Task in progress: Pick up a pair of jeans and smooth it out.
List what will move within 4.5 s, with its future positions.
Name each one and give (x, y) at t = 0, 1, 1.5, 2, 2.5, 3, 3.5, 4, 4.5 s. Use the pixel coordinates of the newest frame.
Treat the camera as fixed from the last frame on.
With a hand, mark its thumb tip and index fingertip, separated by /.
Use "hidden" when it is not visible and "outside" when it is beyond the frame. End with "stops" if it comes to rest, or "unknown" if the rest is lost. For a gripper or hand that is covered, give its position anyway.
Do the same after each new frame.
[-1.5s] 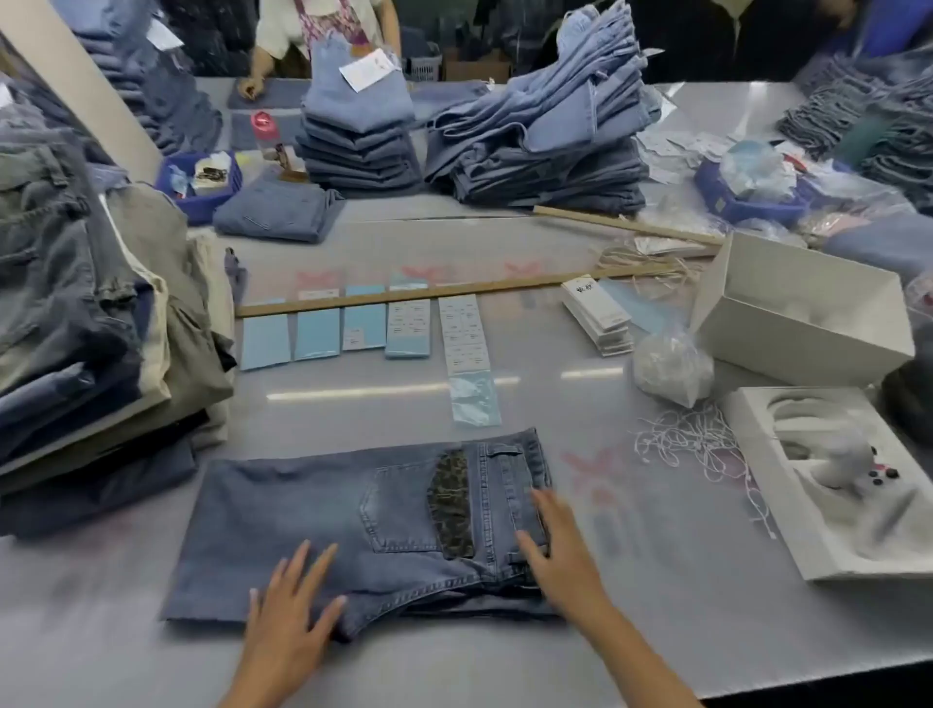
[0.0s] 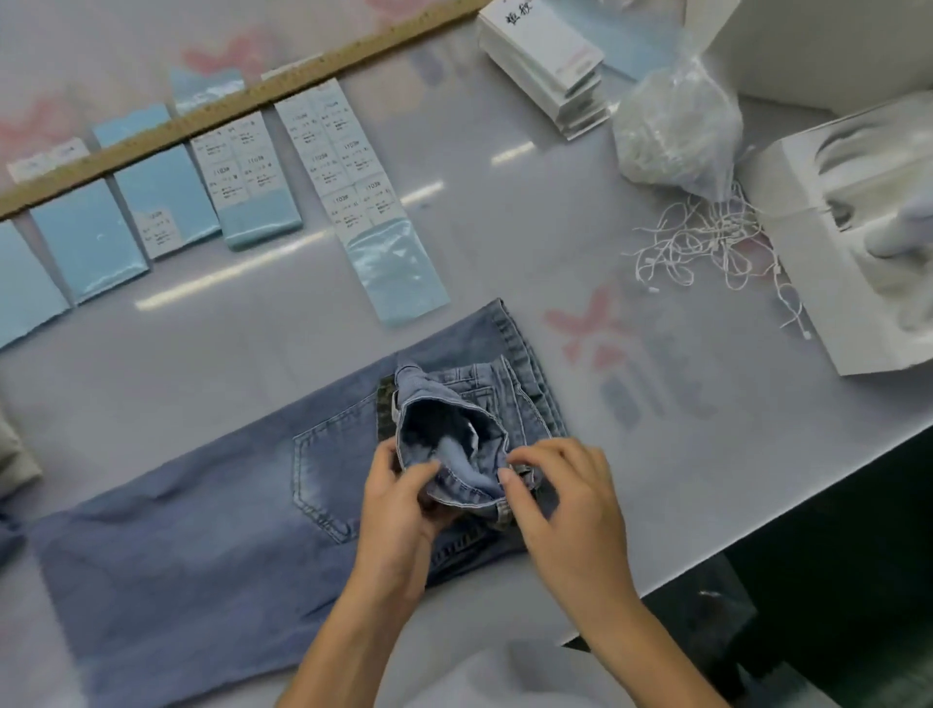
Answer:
blue jeans with leopard pocket flap: (313, 518) (329, 515) (337, 498) (64, 512) stops
long wooden ruler: (248, 99) (248, 99) (248, 99) (248, 99) (248, 99) (248, 99) (145, 99) (186, 77) (247, 90)
blue backing sheet with two labels: (80, 226) (80, 226) (80, 226) (80, 226) (79, 228) (104, 268) (127, 297) (112, 286) (85, 246)
left hand: (439, 461)/(436, 437) (434, 434)/(430, 424) (395, 442)/(395, 409) (295, 402)/(337, 368) (136, 299)/(122, 273) (127, 325)/(140, 313) (80, 247)/(53, 221) (35, 207)/(16, 186) (45, 215)/(26, 195)
right hand: (505, 473)/(507, 458) (480, 458)/(442, 435) (462, 404)/(442, 378) (310, 342)/(329, 337) (154, 257)/(127, 239) (173, 307)/(161, 296) (188, 324)/(159, 309) (162, 329)/(155, 312) (159, 274)/(135, 265)

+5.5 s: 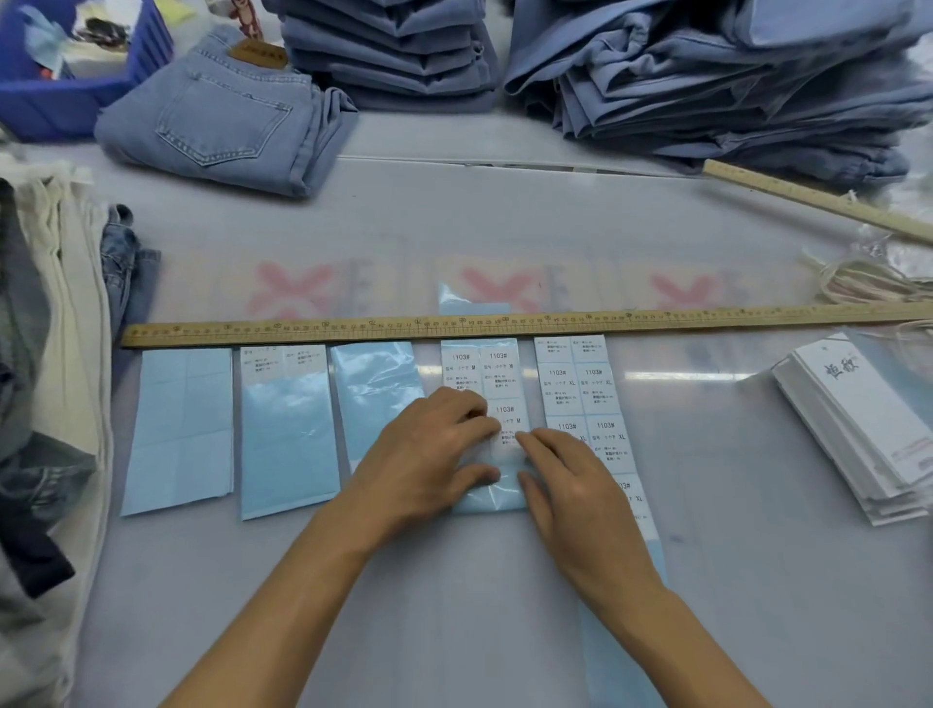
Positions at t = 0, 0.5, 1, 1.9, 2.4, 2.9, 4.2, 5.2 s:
small white size sticker: (506, 418) (506, 418) (518, 427) hidden hidden hidden (612, 535) outside
left hand: (496, 471)/(492, 426) (519, 451)/(516, 427) (523, 442)/(517, 440) (521, 443)/(509, 445) (530, 438)/(517, 434) (521, 426)/(517, 431) (607, 594)/(605, 601) outside/(909, 452)
right hand: (530, 483)/(533, 440) (536, 464)/(542, 441) (528, 456)/(552, 417) (538, 467)/(546, 450) (535, 466)/(543, 450) (546, 467)/(543, 455) (626, 568)/(608, 560) outside

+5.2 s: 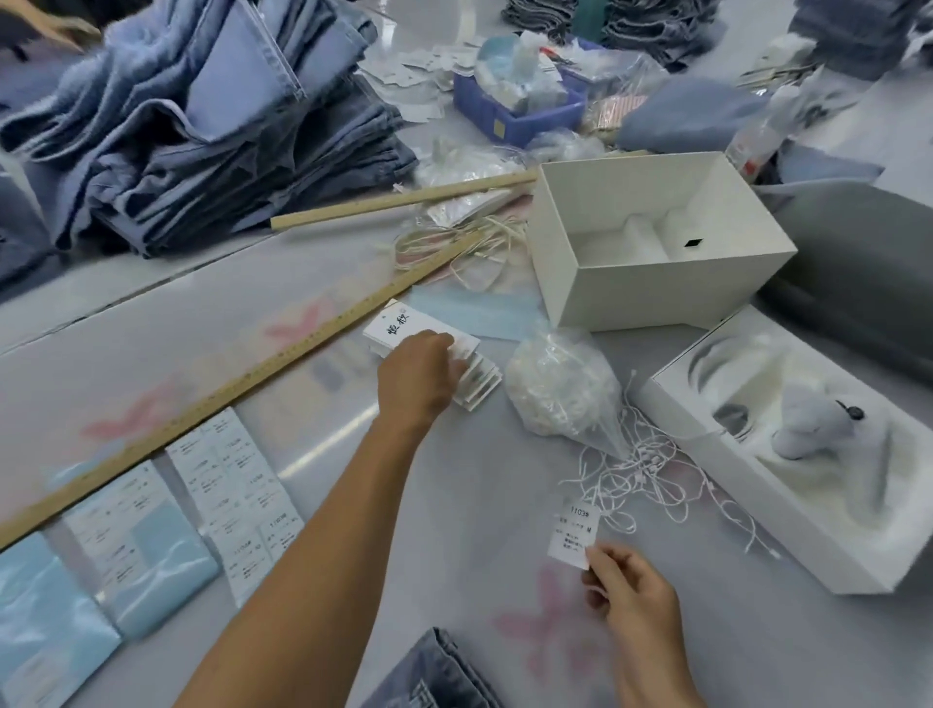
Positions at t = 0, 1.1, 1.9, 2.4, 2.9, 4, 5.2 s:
small white size sticker: (574, 533) outside outside outside outside outside outside
white hang tag with calligraphy: (418, 334) outside outside outside outside outside outside
white tag string: hidden hidden hidden hidden (608, 550) outside outside
left hand: (456, 351)/(445, 357) outside outside outside outside/(461, 703) outside outside
right hand: (586, 557)/(586, 556) outside outside outside (592, 568)/(592, 553) outside outside

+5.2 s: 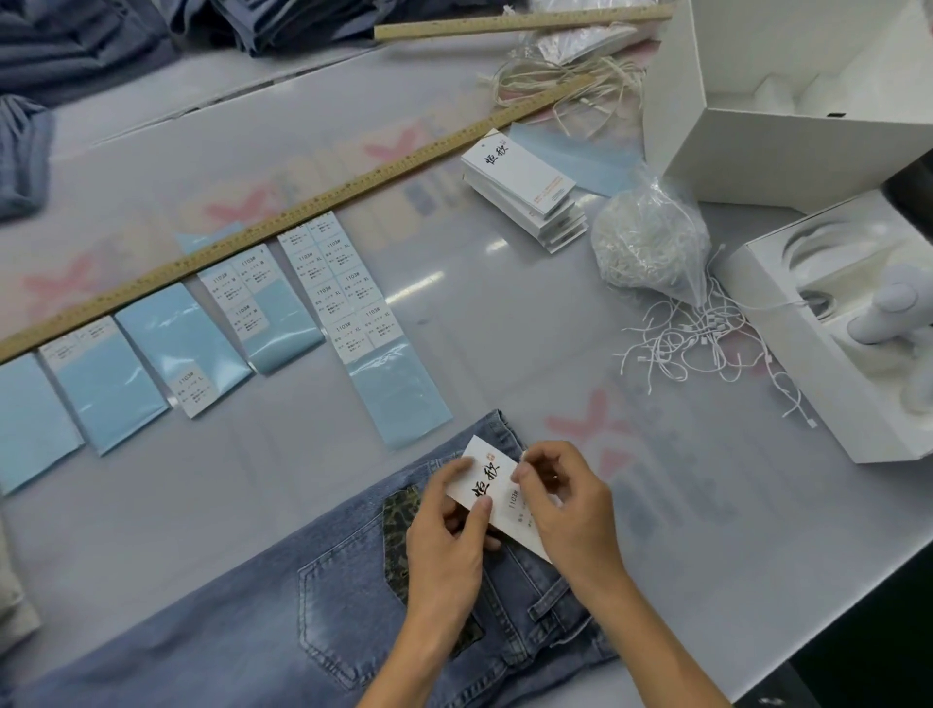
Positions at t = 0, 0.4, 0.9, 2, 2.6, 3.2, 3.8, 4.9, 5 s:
small white size sticker: (518, 507) hidden hidden (624, 475) (596, 480) (596, 480) (596, 480) (567, 450) (562, 444)
white hang tag with calligraphy: (506, 496) (493, 485) (494, 489) (619, 479) (590, 486) (590, 486) (590, 486) (555, 456) (549, 453)
white tag string: (542, 476) (512, 481) (514, 487) (500, 489) (497, 500) (468, 477) (476, 456) (490, 464) (491, 463)
left hand: (487, 496)/(476, 456) (468, 479)/(483, 465) (467, 491)/(496, 453) (493, 471)/(496, 470) (466, 469)/(467, 468) (456, 472)/(463, 463) (406, 432)/(413, 436) (444, 432)/(450, 430) (468, 441)/(472, 433)
right hand: (522, 468)/(522, 464) (489, 476)/(489, 476) (490, 476)/(489, 477) (504, 496)/(501, 474) (483, 487)/(480, 486) (472, 472)/(470, 464) (528, 525)/(519, 491) (537, 489)/(533, 488) (539, 487)/(539, 482)

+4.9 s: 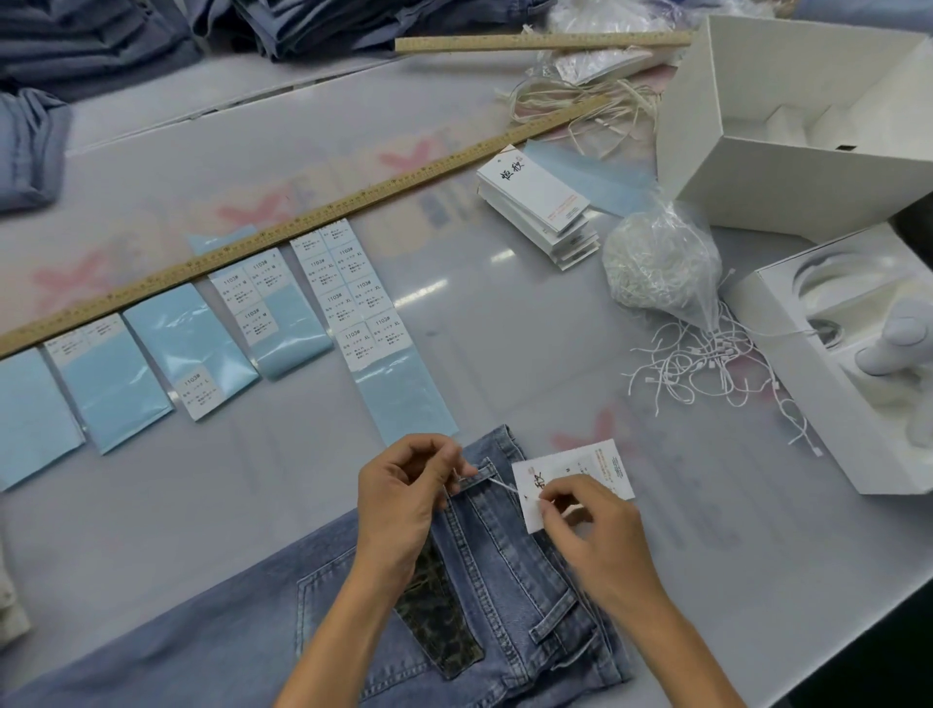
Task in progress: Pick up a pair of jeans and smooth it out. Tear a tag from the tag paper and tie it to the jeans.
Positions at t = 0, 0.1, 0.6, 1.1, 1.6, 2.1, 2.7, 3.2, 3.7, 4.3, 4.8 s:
faded grey-green jeans: hidden hidden hidden hidden hidden hidden outside outside outside outside (325, 686)
small white size sticker: (580, 473) (576, 467) (566, 465) (556, 464) (559, 461) (558, 470) hidden hidden hidden hidden (586, 492)
white hang tag with calligraphy: (573, 482) (568, 479) (559, 478) (554, 473) (555, 470) (547, 478) (558, 513) stops
white tag string: (500, 483) (502, 482) (528, 493) (525, 494) (516, 495) (514, 500) (523, 475) stops
left hand: (454, 448)/(460, 445) (478, 458)/(482, 450) (515, 487)/(521, 481) (513, 488)/(515, 492) (506, 489)/(508, 493) (516, 496)/(505, 498) (128, 591)/(120, 586) outside outside outside outside/(165, 695)
right hand: (543, 508)/(540, 507) (546, 507)/(546, 502) (533, 499)/(534, 490) (528, 496)/(527, 482) (519, 497)/(519, 488) (514, 502)/(510, 498) (371, 557)/(339, 539) outside outside outside unknown

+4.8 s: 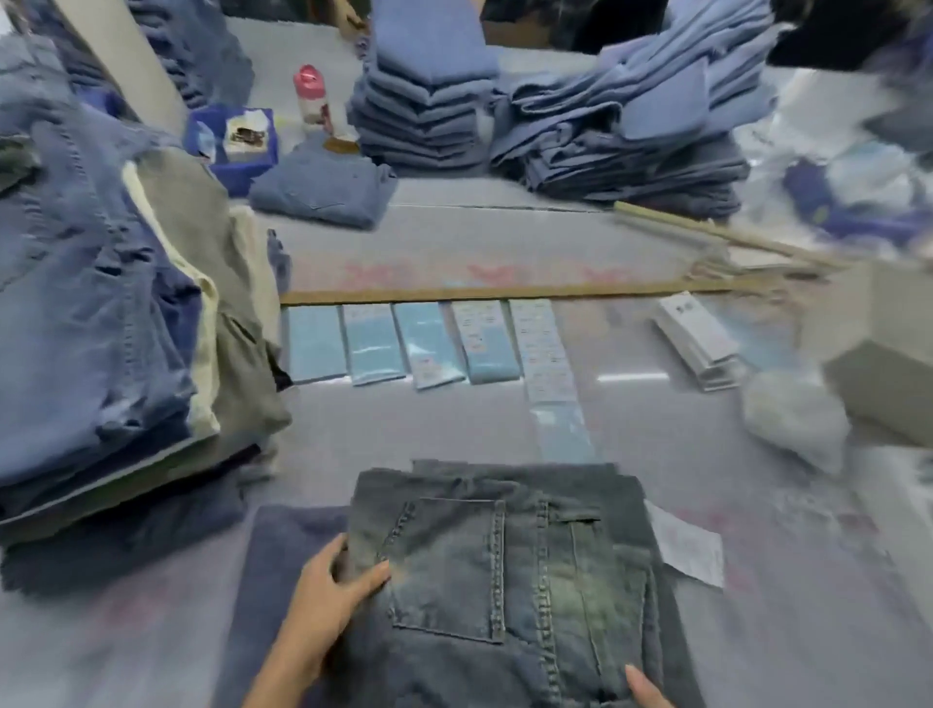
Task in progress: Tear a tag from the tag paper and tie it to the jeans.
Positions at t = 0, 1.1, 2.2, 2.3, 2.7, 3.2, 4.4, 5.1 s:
faded grey-green jeans: (503, 584) (516, 563) (540, 581) (536, 591) (528, 601) (518, 592) (560, 598) (557, 596)
left hand: (386, 573)/(369, 552) (578, 530)/(586, 524) (528, 601)/(530, 596) (522, 591)/(526, 606) (504, 565)/(508, 550) (496, 572)/(477, 550) (575, 607)/(552, 633) (526, 521)/(532, 504)

